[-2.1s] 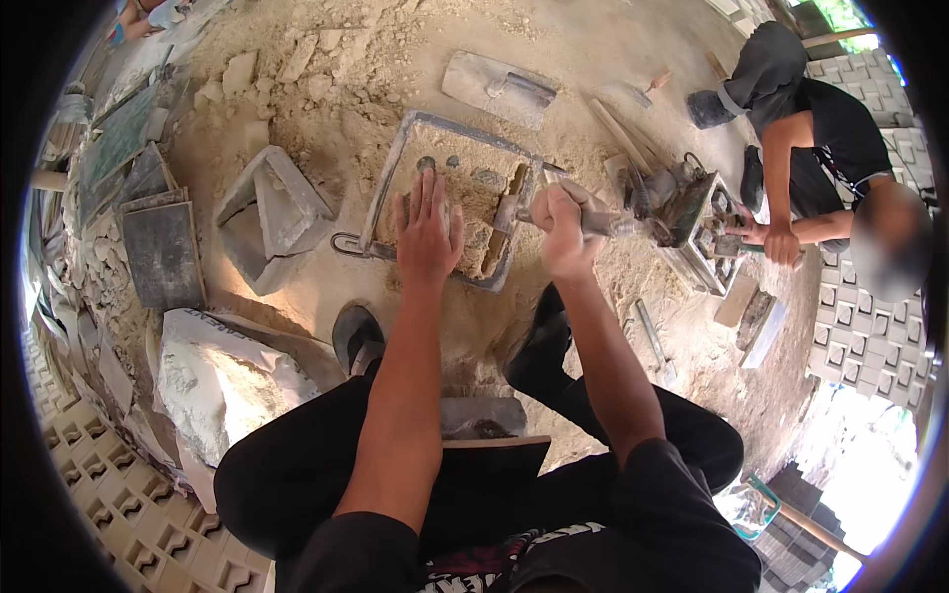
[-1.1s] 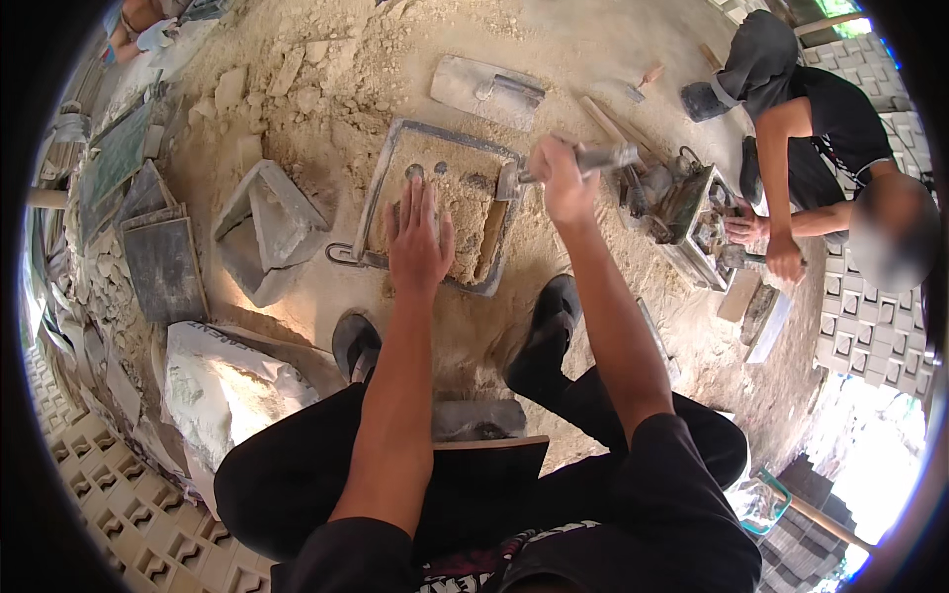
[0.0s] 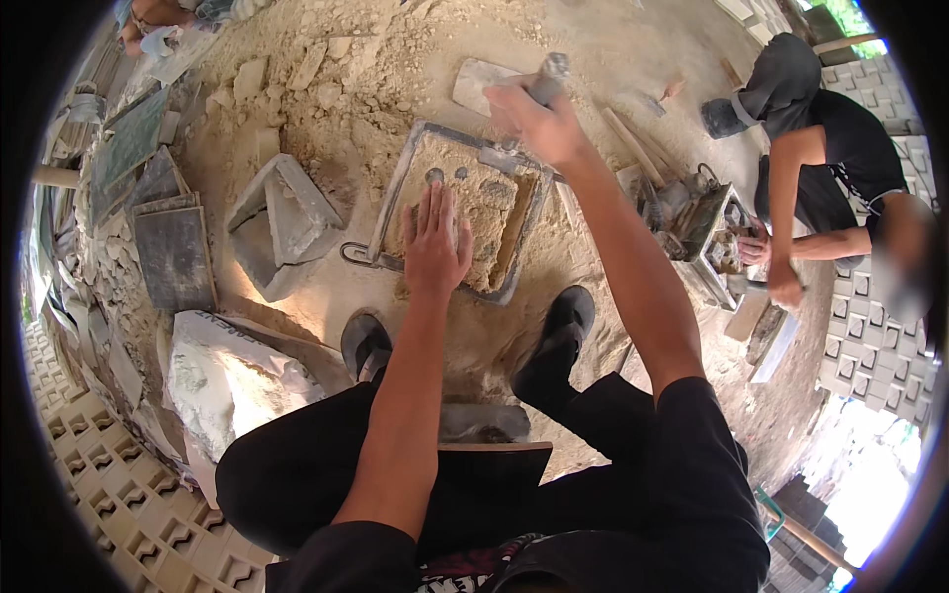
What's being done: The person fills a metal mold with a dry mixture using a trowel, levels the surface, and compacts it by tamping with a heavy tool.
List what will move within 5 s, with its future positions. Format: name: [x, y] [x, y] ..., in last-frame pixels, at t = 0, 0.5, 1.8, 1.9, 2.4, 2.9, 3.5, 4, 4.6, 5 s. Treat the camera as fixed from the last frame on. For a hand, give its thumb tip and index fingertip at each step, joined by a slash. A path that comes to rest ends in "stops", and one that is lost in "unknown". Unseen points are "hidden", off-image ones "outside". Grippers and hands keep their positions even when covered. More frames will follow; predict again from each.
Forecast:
metal tamper with a flat rectangular head: [529, 108] [517, 108] [433, 102] [429, 87] [475, 89] [464, 98] [498, 119] [555, 152] [563, 134] [578, 163]
right hand: [492, 100]/[517, 130] [474, 90]/[489, 115] [387, 75]/[411, 98] [391, 80]/[415, 104] [435, 74]/[449, 97] [430, 83]/[441, 108] [456, 102]/[470, 129] [524, 124]/[539, 153] [538, 111]/[550, 143] [559, 124]/[559, 170]

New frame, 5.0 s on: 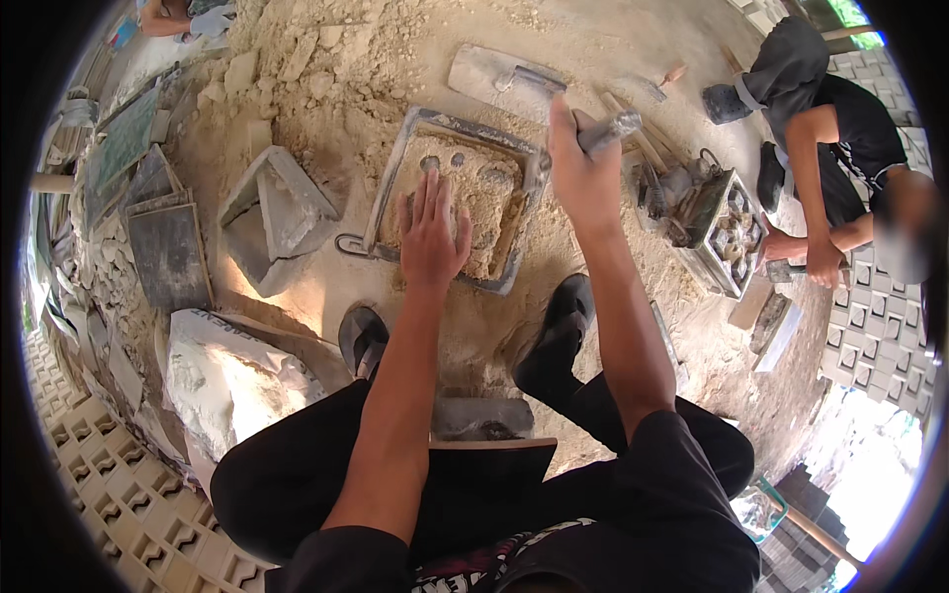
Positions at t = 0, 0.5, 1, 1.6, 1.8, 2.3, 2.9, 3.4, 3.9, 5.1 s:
metal tamper with a flat rectangular head: [578, 148] [589, 203] [573, 233] [562, 263] [571, 262] [562, 296] [566, 246] [535, 263] [543, 283] [507, 278]
left hand: [464, 214]/[446, 182] [457, 218]/[445, 183] [458, 220]/[446, 182] [460, 220]/[446, 182] [460, 217]/[448, 178] [379, 187]/[359, 170] [378, 186]/[364, 178] [359, 195]/[370, 190] stops
right hand: [558, 107]/[559, 156] [564, 156]/[561, 204] [545, 195]/[543, 239] [530, 225]/[533, 269] [548, 217]/[549, 267] [559, 256]/[558, 300] [569, 217]/[578, 254] [514, 250]/[528, 281] [533, 255]/[542, 287] [464, 250]/[481, 275]

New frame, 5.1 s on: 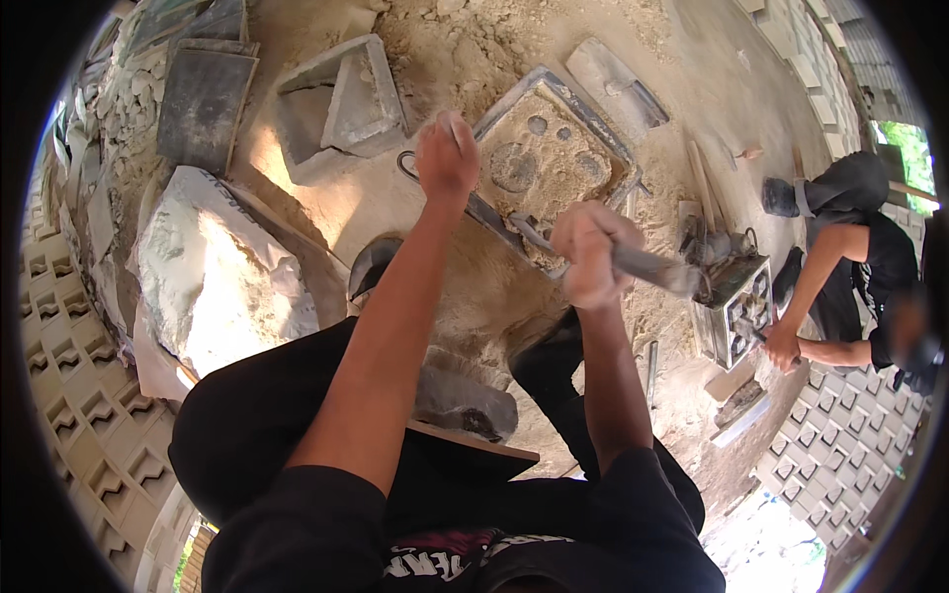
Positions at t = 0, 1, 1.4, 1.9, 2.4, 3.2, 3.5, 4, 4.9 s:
metal tamper with a flat rectangular head: [601, 255] [529, 196] [504, 151] [520, 164] [573, 193] [621, 239] [679, 263] [701, 241] [554, 151]
left hand: [456, 120]/[457, 117] [446, 121]/[464, 119] [443, 128]/[479, 124] [435, 125]/[476, 123] [446, 126]/[475, 127] [437, 119]/[459, 121] [467, 138]/[466, 128] [553, 207]/[548, 164] [423, 110]/[452, 123]
right hand: [571, 211]/[574, 242] [482, 157]/[497, 192] [473, 118]/[470, 148] [475, 127]/[490, 167] [546, 161]/[556, 204] [612, 207]/[607, 248] [708, 228]/[702, 273] [738, 196]/[712, 242] [580, 88]/[546, 148]

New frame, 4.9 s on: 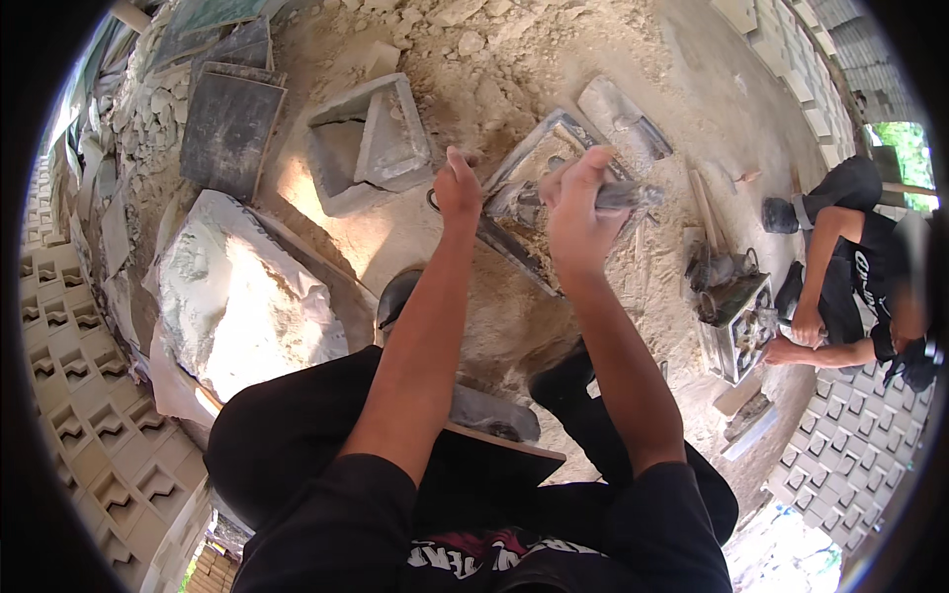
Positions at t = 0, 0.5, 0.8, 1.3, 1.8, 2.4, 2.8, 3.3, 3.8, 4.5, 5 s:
metal tamper with a flat rectangular head: [581, 199] [597, 147] [596, 178] [611, 143] [634, 100] [627, 89] [647, 99] [670, 131] [693, 161] [677, 187] [666, 206]
left hand: [448, 151]/[473, 163] [474, 159]/[474, 171] [474, 163]/[470, 172] [472, 163]/[468, 178] stops
right hand: [603, 144]/[573, 195] [614, 101]/[588, 165] [620, 129]/[584, 182] [624, 91]/[599, 142] [641, 58]/[618, 99] [634, 54]/[621, 91] [654, 65]/[643, 92] [675, 96]/[679, 107] [701, 131]/[688, 149] [698, 140]/[674, 175] [663, 159]/[655, 201]

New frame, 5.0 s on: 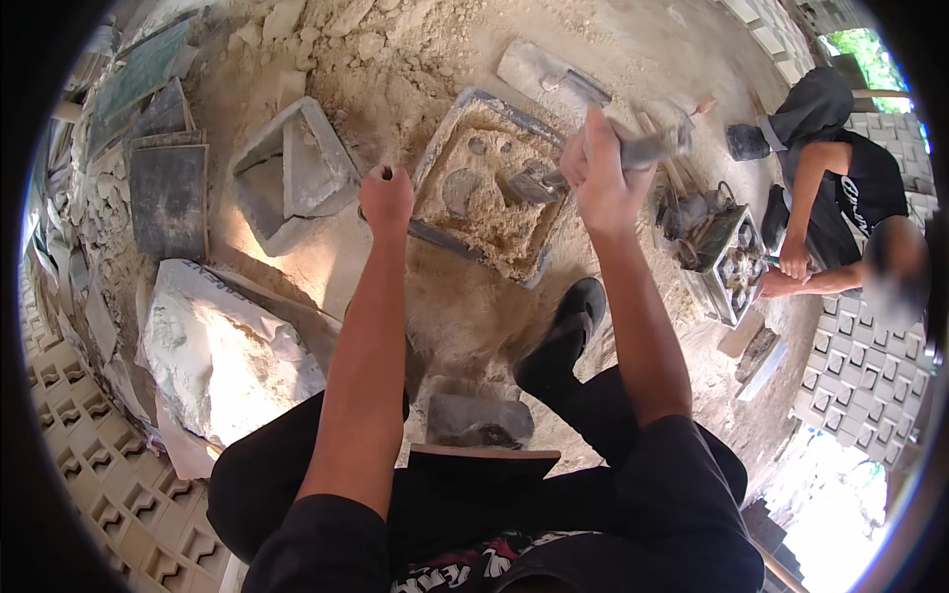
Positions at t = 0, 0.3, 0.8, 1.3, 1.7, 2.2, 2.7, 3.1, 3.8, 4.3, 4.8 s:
metal tamper with a flat rectangular head: [599, 165] [613, 191] [591, 193] [572, 217] [511, 193] [467, 138] [489, 95] [503, 92] [580, 134] [592, 135] [590, 101]
right hand: [583, 113]/[585, 162] [615, 144]/[611, 192] [579, 173]/[589, 205] [537, 199]/[561, 225] [469, 184]/[478, 205] [441, 107]/[447, 130] [501, 41]/[504, 42] [485, 46]/[520, 60] [590, 77]/[567, 123] [627, 78]/[617, 92] [615, 47]/[625, 64]

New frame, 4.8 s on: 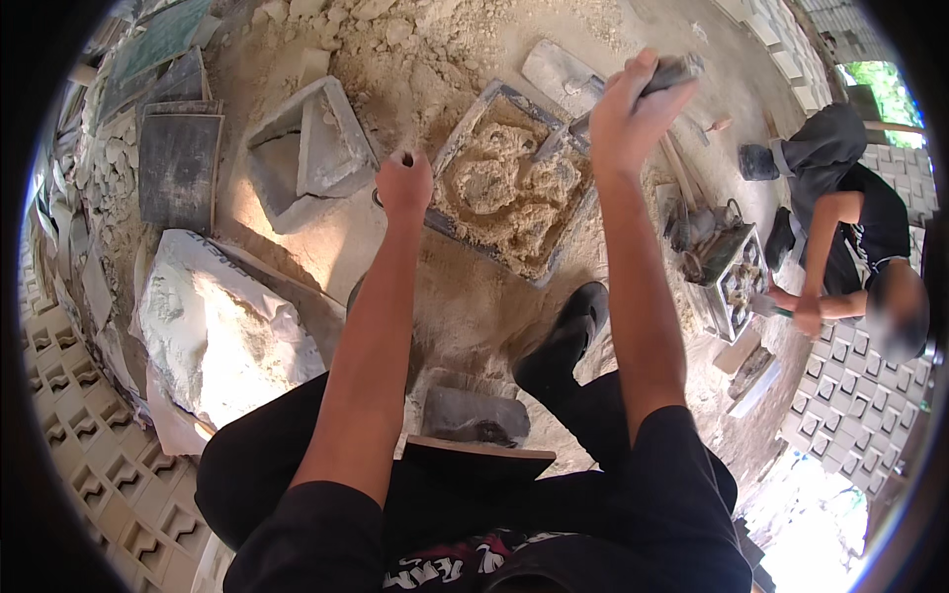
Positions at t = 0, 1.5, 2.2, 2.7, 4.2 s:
metal tamper with a flat rectangular head: [615, 107] [673, 84] [682, 208] [674, 220] [619, 259]
left hand: [416, 153]/[413, 169] [427, 142]/[414, 147] [567, 218]/[571, 170] [555, 197]/[574, 159] [559, 167]/[559, 123]
right hand: [645, 57]/[651, 74] [729, 24]/[705, 61] [709, 159]/[698, 189] [676, 174]/[670, 204] [592, 226]/[600, 225]

